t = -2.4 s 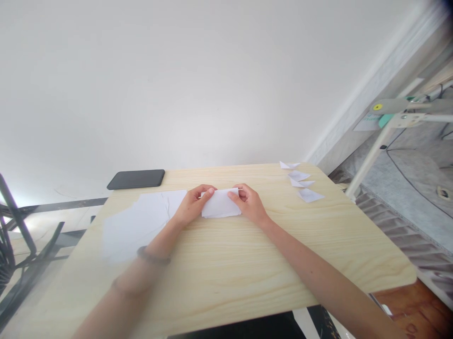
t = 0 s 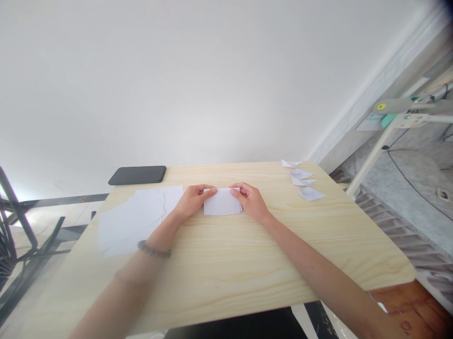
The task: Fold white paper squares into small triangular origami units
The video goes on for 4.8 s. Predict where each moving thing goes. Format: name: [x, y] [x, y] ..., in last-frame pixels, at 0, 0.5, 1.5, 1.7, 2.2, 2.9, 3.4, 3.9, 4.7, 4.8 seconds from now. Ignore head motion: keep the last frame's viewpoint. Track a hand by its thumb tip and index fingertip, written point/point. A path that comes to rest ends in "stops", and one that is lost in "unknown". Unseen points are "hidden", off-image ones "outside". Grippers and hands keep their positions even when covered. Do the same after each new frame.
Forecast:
white folded origami paper: [222, 202] [223, 203] [222, 215] [220, 211] [222, 206] [222, 210] [228, 207] [233, 202] [221, 209] [219, 206]
left hand: [217, 190]/[219, 192] [217, 190]/[218, 193] [222, 197]/[221, 201] [220, 195]/[220, 197] [218, 191]/[218, 193] [221, 195]/[221, 198] [218, 195]/[218, 199] stops
right hand: [233, 191]/[230, 190] [233, 192]/[230, 190] [227, 199]/[226, 202] [230, 197]/[229, 201] [239, 192]/[238, 196] [230, 197]/[227, 198] [236, 192]/[232, 195] [242, 188]/[239, 190] [239, 198]/[235, 202] [239, 197]/[235, 201]

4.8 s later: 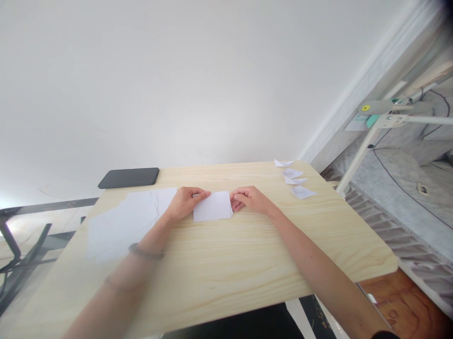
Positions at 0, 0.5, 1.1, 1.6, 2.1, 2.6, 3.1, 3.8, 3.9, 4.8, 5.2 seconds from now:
white folded origami paper: [213, 207] [223, 207] [218, 217] [226, 212] [218, 219] [215, 212] [226, 210] [219, 214] [219, 214] [221, 210] [215, 212]
left hand: [211, 195]/[211, 199] [209, 196]/[209, 202] [216, 199]/[216, 204] [213, 200]/[213, 207] [216, 201]/[217, 207] [212, 198]/[212, 205] [210, 200]/[211, 208] [215, 202]/[216, 202] stops
right hand: [233, 197]/[229, 202] [232, 194]/[230, 200] [225, 200]/[223, 204] [232, 197]/[229, 201] [225, 201]/[222, 204] [238, 196]/[234, 200] [236, 194]/[234, 200] [229, 201]/[226, 199] [229, 201]/[224, 199] [232, 195]/[227, 193] [228, 202]/[222, 197]

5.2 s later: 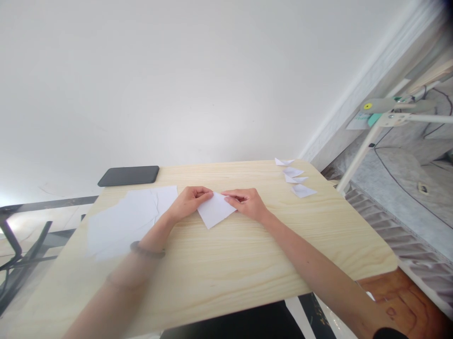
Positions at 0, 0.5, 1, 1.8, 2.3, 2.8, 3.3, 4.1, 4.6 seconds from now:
right hand: [228, 201]/[222, 195] [229, 202]/[218, 196] [229, 204]/[219, 203] [231, 206]/[219, 206] [232, 207]/[224, 209] [232, 205]/[226, 208] [225, 202]/[224, 204] [226, 204]/[226, 207] [234, 204]/[236, 209]

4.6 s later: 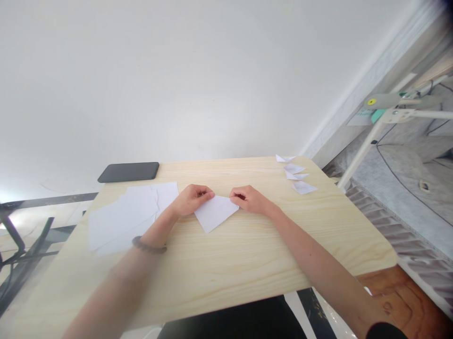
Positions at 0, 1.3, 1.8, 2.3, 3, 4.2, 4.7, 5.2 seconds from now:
white folded origami paper: [215, 213] [216, 216] [221, 214] [217, 212] [222, 212] [221, 188] stops
left hand: [215, 194]/[214, 202] [217, 198]/[217, 204] [215, 197]/[219, 200] [214, 198]/[219, 196] [213, 200]/[220, 199] [218, 197]/[217, 197] [217, 200]/[221, 197] [220, 201]/[223, 197]
right hand: [234, 200]/[236, 205] [231, 202]/[232, 207] [234, 202]/[236, 206] [232, 199]/[232, 202] [231, 196]/[232, 196] [229, 193]/[230, 197] [229, 191]/[234, 197] [232, 190]/[234, 195]

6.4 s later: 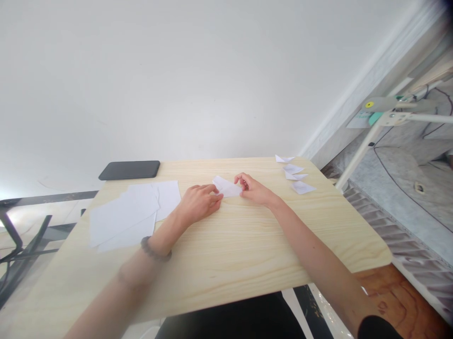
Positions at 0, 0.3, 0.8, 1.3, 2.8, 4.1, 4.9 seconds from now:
white folded origami paper: [226, 187] [224, 187] [221, 188] [224, 193] [222, 205] [221, 207] [219, 209]
left hand: [221, 202]/[223, 199] [218, 199]/[221, 198] [215, 193]/[215, 186] [216, 193]/[216, 187] [216, 196]/[217, 194] stops
right hand: [244, 194]/[236, 185] [230, 195]/[233, 189] [229, 193]/[231, 196] [228, 194]/[229, 194] [229, 196]/[223, 193] [232, 196]/[233, 202] [227, 197]/[227, 198]

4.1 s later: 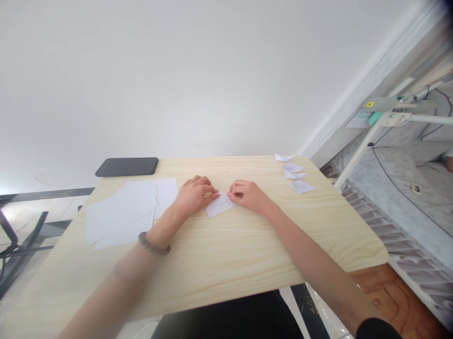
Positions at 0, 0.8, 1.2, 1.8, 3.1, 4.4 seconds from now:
white folded origami paper: [219, 205] [218, 207] [216, 206] [218, 213] [219, 207] [224, 185]
left hand: [218, 195]/[217, 194] [218, 193]/[217, 191] [218, 192]/[219, 198] [219, 195]/[218, 203] [220, 198]/[210, 205] [218, 189]/[212, 201]
right hand: [231, 194]/[232, 200] [226, 196]/[226, 196] [227, 195]/[227, 199] [229, 201]/[237, 207] [228, 198]/[236, 206] [230, 187]/[226, 181]

